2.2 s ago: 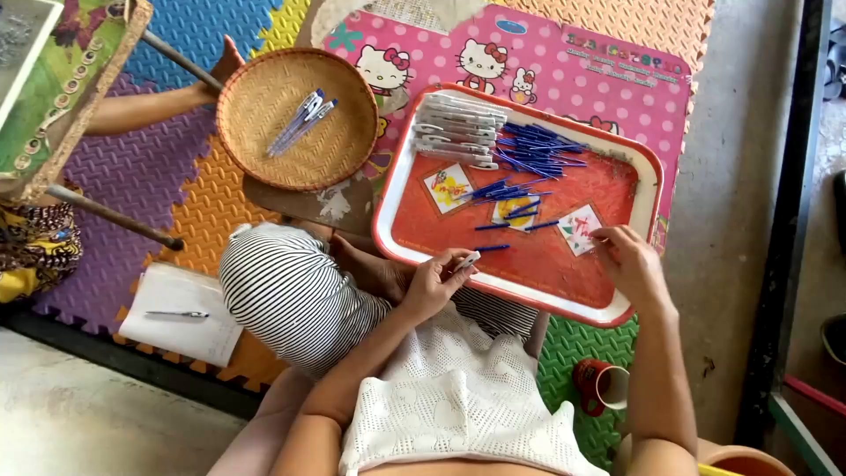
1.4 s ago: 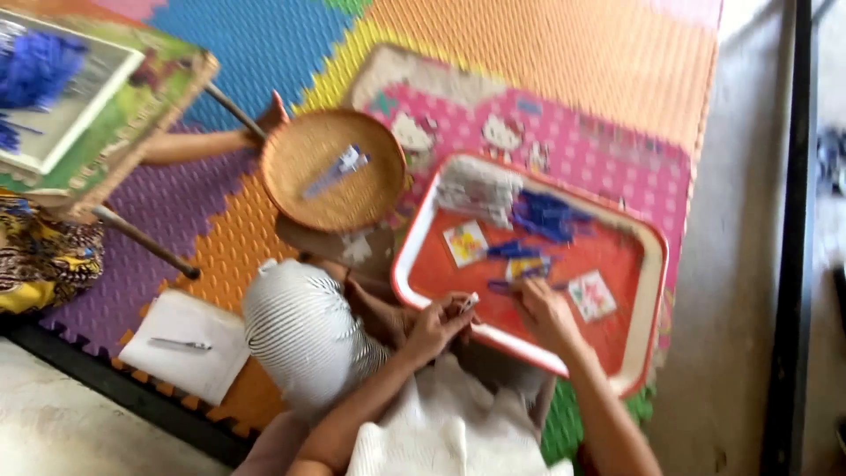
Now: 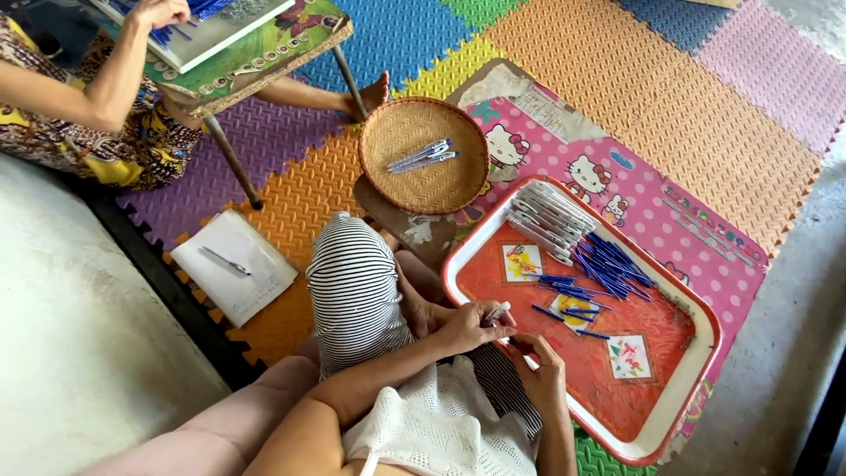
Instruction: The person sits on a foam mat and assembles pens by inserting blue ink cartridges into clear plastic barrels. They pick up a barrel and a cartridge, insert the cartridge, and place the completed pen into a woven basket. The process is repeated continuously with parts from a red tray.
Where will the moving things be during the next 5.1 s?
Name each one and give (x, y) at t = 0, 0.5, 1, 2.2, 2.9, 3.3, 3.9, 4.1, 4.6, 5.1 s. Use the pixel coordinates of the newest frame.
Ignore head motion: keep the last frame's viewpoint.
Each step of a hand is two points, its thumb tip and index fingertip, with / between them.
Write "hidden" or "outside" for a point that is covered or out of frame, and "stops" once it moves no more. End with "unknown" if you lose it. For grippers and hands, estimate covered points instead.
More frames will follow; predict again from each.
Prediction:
clear plastic pen barrel: (496, 313) (479, 302) (477, 184) (479, 177) (479, 177) (494, 177) (493, 158) (503, 156) (514, 162) (524, 191)
blue ink cartridge: (518, 344) (515, 318) (536, 194) (516, 174) (508, 173) (514, 165) (498, 149) (509, 145) (520, 154) (531, 186)
left hand: (515, 332)/(510, 329) (496, 316)/(496, 314) (467, 197)/(488, 179) (483, 186)/(494, 168) (480, 189)/(486, 176) (480, 190)/(491, 174) (485, 177)/(491, 181) (497, 168)/(501, 178) (507, 175)/(512, 180) (514, 201)/(527, 196)
right hand: (509, 349)/(511, 337) (517, 324)/(517, 313) (542, 203)/(551, 196) (517, 184)/(523, 177) (507, 182)/(506, 176) (517, 172)/(515, 165) (517, 152)/(502, 136) (542, 161)/(542, 117) (728, 133)/(718, 114) (602, 202)/(591, 196)

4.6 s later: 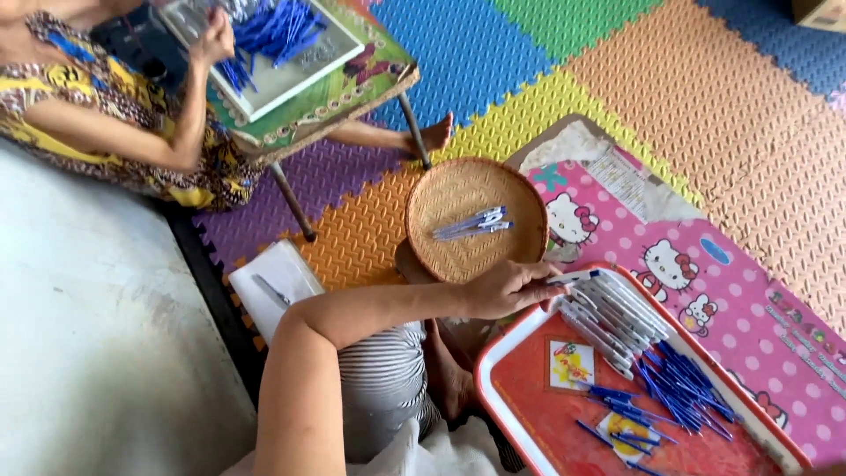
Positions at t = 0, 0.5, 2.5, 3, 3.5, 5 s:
clear plastic pen barrel: (566, 278) (576, 306) (581, 354) (577, 373) (528, 395) (544, 416)
blue ink cartridge: (574, 276) (584, 307) (588, 357) (586, 374) (534, 394) (550, 414)
left hand: (556, 293)/(562, 296) (561, 318)/(579, 310) (556, 356)/(573, 348) (551, 383)/(566, 370) (523, 414)/(538, 403) (536, 427)/(547, 423)
right hand: outside (674, 341)/(661, 327) unknown

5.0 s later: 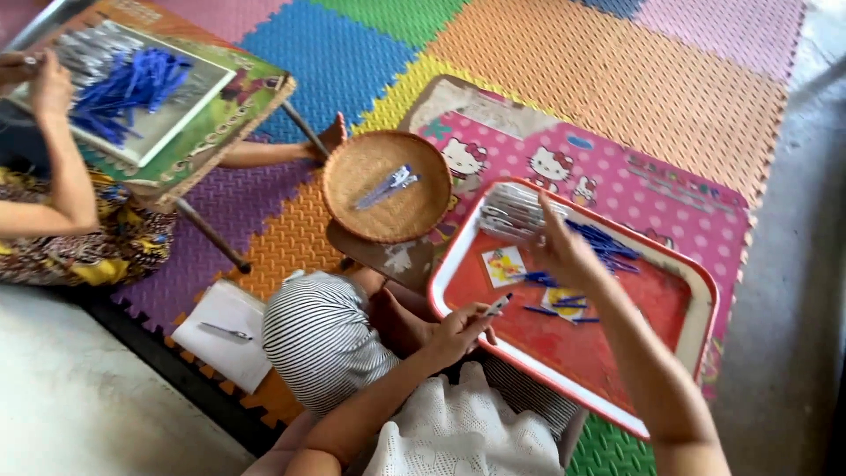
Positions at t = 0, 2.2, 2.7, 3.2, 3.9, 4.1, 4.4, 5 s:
clear plastic pen barrel: (494, 308) (499, 335) (494, 324) (451, 264) (444, 252) (446, 253) (449, 260) (457, 262)
blue ink cartridge: (498, 304) (503, 332) (498, 321) (453, 261) (445, 252) (447, 253) (451, 259) (458, 261)
left hand: (491, 319)/(500, 314) (492, 348)/(502, 341) (487, 341)/(497, 333) (452, 292)/(458, 278) (447, 278)/(455, 257) (448, 281)/(457, 258) (451, 288)/(461, 267) (458, 292)/(471, 279)

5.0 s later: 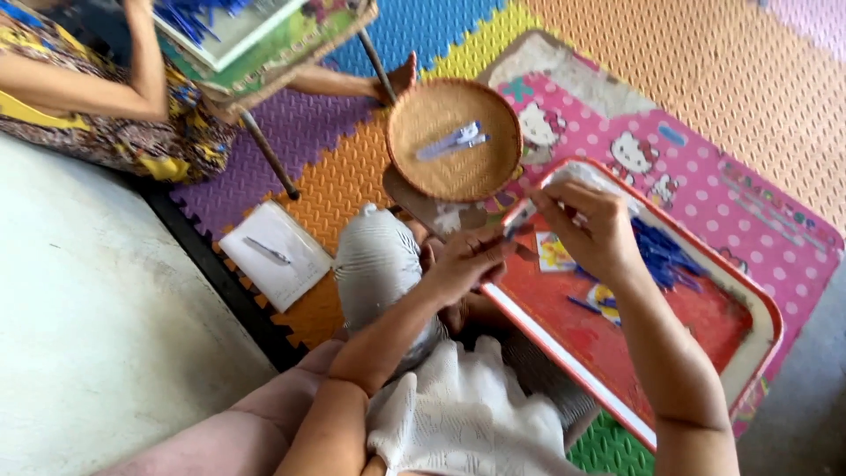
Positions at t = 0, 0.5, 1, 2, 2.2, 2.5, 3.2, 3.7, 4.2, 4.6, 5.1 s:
clear plastic pen barrel: (520, 218) (545, 234) (555, 229) (552, 222) (553, 223) (553, 226) (553, 226) (551, 230) (551, 228) (551, 231) (553, 235)
blue ink cartridge: (521, 217) (547, 233) (555, 230) (552, 224) (553, 225) (553, 227) (553, 227) (551, 232) stops
left hand: (512, 249)/(526, 240) (529, 265)/(542, 263) (543, 260)/(555, 242) (543, 257)/(553, 235) (542, 254)/(556, 240) (540, 256)/(555, 245) (540, 258)/(551, 242) (542, 258)/(553, 242) (541, 257)/(553, 242) (542, 257)/(556, 239) (542, 264)/(555, 247)
right hand: (535, 197)/(531, 202) (573, 213)/(569, 217) (576, 206)/(572, 207) (573, 194)/(577, 202) (567, 200)/(563, 199) (570, 206)/(560, 198) (570, 205)/(571, 204) (568, 198)/(571, 213) (568, 198)/(569, 216) (570, 206)/(568, 210) (582, 223)/(580, 217)

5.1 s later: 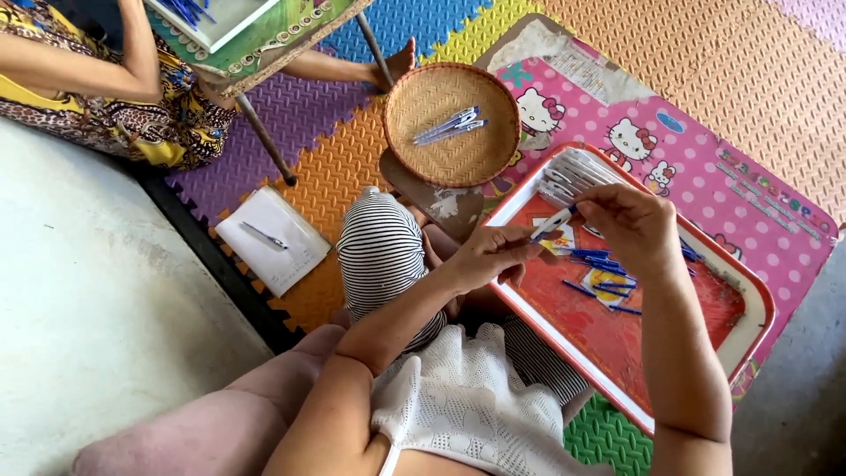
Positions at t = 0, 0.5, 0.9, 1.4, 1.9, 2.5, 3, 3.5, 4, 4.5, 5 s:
clear plastic pen barrel: (551, 223) (544, 242) (561, 281) (577, 304) (581, 321) (577, 315) (579, 316) (573, 308) (542, 283) (561, 287) (558, 288)
blue ink cartridge: (553, 222) (546, 241) (565, 279) (582, 302) (587, 320) (582, 315) (583, 315) (578, 305) (571, 295) (565, 285) (562, 286)
left hand: (540, 252)/(554, 235) (539, 264)/(552, 251) (542, 295)/(557, 284) (563, 320)/(576, 308) (562, 331)/(579, 320) (567, 328)/(585, 318) (566, 329)/(581, 318) (561, 321)/(579, 281) (534, 293)/(547, 278) (549, 302)/(564, 293) (539, 307)/(559, 295)
right hand: (581, 211)/(579, 205) (560, 245)/(562, 223) (590, 273)/(584, 265) (570, 314)/(592, 279) (616, 314)/(601, 304) (604, 318)/(602, 312) (605, 313)/(598, 304) unknown

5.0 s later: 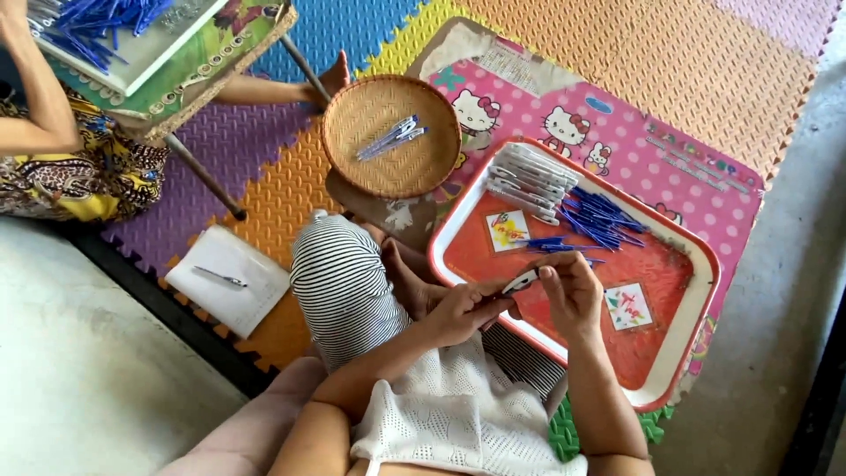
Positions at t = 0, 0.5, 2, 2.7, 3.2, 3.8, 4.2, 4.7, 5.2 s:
clear plastic pen barrel: (520, 282) (528, 287) (510, 224) (512, 229) (511, 227) (518, 247) (518, 243) (519, 238) (513, 223)
blue ink cartridge: (524, 279) (532, 285) (513, 221) (515, 226) (515, 223) (559, 208) (549, 217) (535, 221) (521, 214)
left hand: (505, 304)/(522, 288) (515, 307)/(534, 286) (509, 249)/(518, 233) (510, 254)/(517, 232) (504, 252)/(516, 233) (512, 268)/(529, 254) (510, 267)/(526, 249) (512, 261)/(525, 245) (511, 250)/(521, 234)
right hand: (542, 265)/(537, 260) (554, 273)/(553, 263) (529, 208)/(521, 202) (535, 210)/(525, 202) (524, 203)/(521, 202) (581, 184)/(576, 186) (564, 195)/(562, 198) (543, 207)/(543, 205) (536, 203)/(527, 193)

